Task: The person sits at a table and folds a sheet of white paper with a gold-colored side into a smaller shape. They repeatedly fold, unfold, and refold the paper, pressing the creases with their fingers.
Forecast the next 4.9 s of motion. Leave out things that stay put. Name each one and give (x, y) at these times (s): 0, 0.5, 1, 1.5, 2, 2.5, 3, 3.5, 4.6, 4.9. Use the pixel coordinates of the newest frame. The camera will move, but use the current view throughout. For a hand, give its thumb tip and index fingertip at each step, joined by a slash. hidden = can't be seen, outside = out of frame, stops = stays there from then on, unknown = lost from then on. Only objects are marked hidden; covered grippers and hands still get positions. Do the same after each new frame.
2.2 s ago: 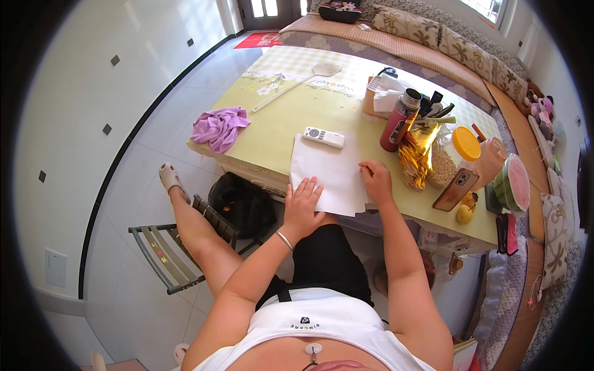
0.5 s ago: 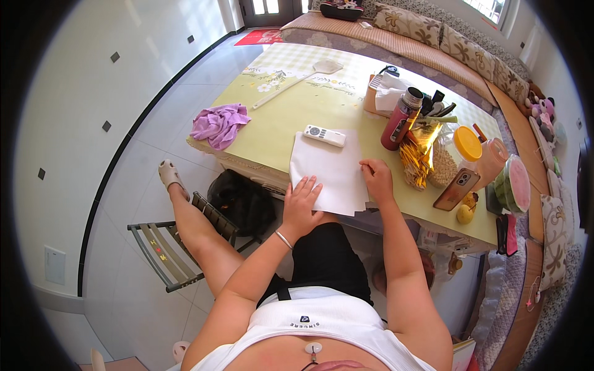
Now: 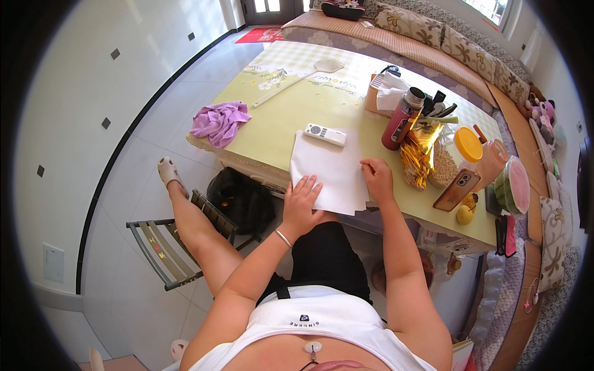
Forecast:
white paper sheet with a gold foil side: (327, 176) (327, 176) (327, 176) (327, 176) (327, 176) (327, 176) (324, 178) (324, 174) (327, 175) (327, 164)

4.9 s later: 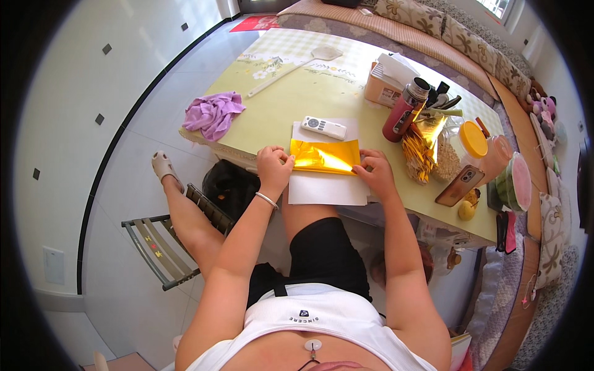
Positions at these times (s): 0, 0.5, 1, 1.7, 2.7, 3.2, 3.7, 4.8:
white paper sheet with a gold foil side: (325, 157) (323, 158) (324, 159) (323, 159) (321, 159) (319, 162) (318, 166) (322, 171)
left hand: (290, 157)/(285, 162) (292, 161)/(286, 157) (307, 164)/(311, 155) (309, 171)/(307, 156) (293, 156)/(292, 149) (287, 156)/(288, 155) (288, 160)/(288, 166) (307, 174)/(316, 166)
right hand: (356, 169)/(362, 170) (353, 172)/(362, 172) (353, 171)/(362, 170) (330, 197)/(332, 170) (347, 166)/(348, 156) (350, 162)/(348, 155) (351, 158)/(350, 163) (321, 189)/(322, 166)

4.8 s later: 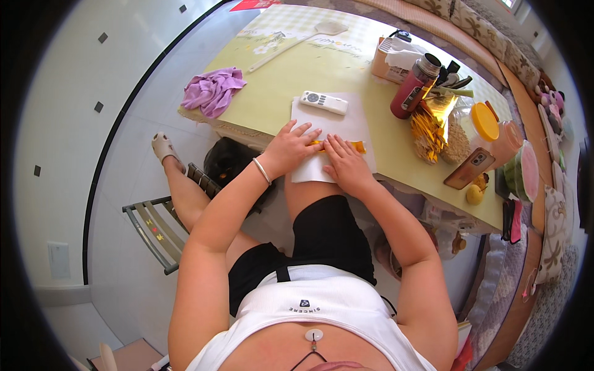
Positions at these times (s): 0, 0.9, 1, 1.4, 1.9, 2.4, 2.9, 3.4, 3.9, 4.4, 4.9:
white paper sheet with a gold foil side: (327, 147) (335, 146) (334, 143) (323, 119) (313, 142) (319, 135) stops
left hand: (311, 150)/(321, 142) (328, 151)/(325, 149) (328, 149)/(326, 150) (308, 123)/(309, 124) (307, 139)/(316, 144) (332, 177)/(327, 161) (318, 177)/(317, 167) stops
right hand: (326, 166)/(327, 142) (355, 153)/(355, 149) (353, 152)/(354, 148) (364, 139)/(372, 121) (360, 167)/(344, 153) (345, 172)/(344, 166) (343, 172)/(343, 168) (345, 176)/(343, 152) (345, 173)/(342, 163) stops

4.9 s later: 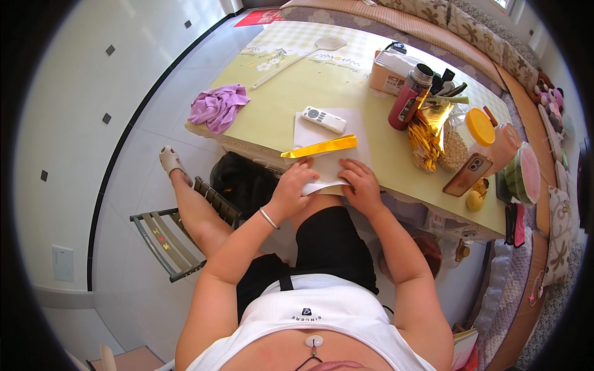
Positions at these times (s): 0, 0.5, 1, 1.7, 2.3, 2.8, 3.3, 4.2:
left hand: (317, 190)/(315, 177) (316, 190)/(315, 176) (316, 190)/(316, 176) (316, 190)/(315, 176) (317, 190)/(316, 176) (316, 189)/(315, 176) (316, 190)/(315, 176) (304, 183)/(305, 166)

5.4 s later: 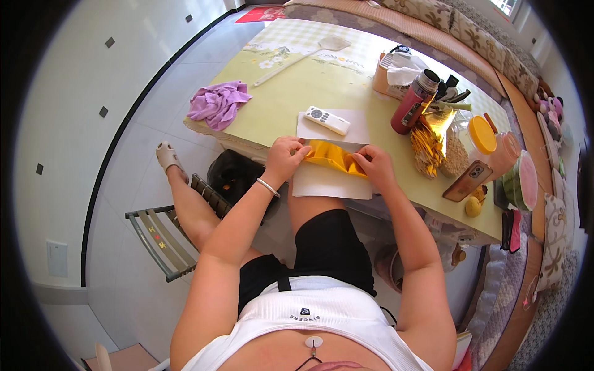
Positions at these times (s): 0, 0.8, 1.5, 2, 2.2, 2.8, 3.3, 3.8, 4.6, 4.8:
white paper sheet with a gold foil side: (331, 157) (332, 153) (333, 154) (335, 151) (332, 153) (332, 143) (332, 139) (332, 139) (336, 148) (334, 150)
left hand: (305, 148)/(303, 151) (322, 155)/(319, 138) (337, 185)/(333, 152) (336, 191)/(334, 154) (315, 179)/(313, 147) (342, 169)/(338, 164) (340, 156)/(333, 158) (339, 154)/(332, 158) (319, 170)/(322, 164) (317, 159)/(318, 148)
right hand: (354, 157)/(358, 158) (349, 148)/(357, 148) (358, 146)/(365, 149) (326, 173)/(335, 147) (346, 178)/(349, 152) (355, 165)/(355, 160) (352, 150)/(360, 151) (331, 178)/(345, 145) (339, 174)/(341, 166) (333, 167)/(339, 166)

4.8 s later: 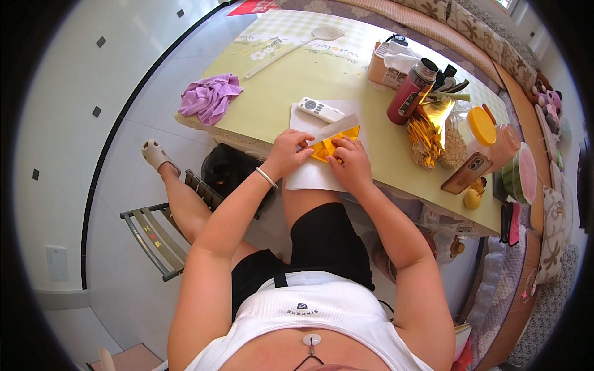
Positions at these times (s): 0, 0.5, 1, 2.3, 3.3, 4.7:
white paper sheet with a gold foil side: (329, 141) (330, 140) (327, 140) (331, 164) (322, 145) (426, 138)
left hand: (312, 151)/(313, 140) (315, 147)/(313, 137) (308, 158)/(305, 159) (308, 175)/(308, 163) (286, 155)/(287, 153) (410, 126)/(410, 129)
right hand: (328, 159)/(335, 158) (329, 158)/(327, 142) (329, 158)/(324, 142) (358, 169)/(353, 148) (355, 160)/(353, 155) (426, 182)/(422, 176)

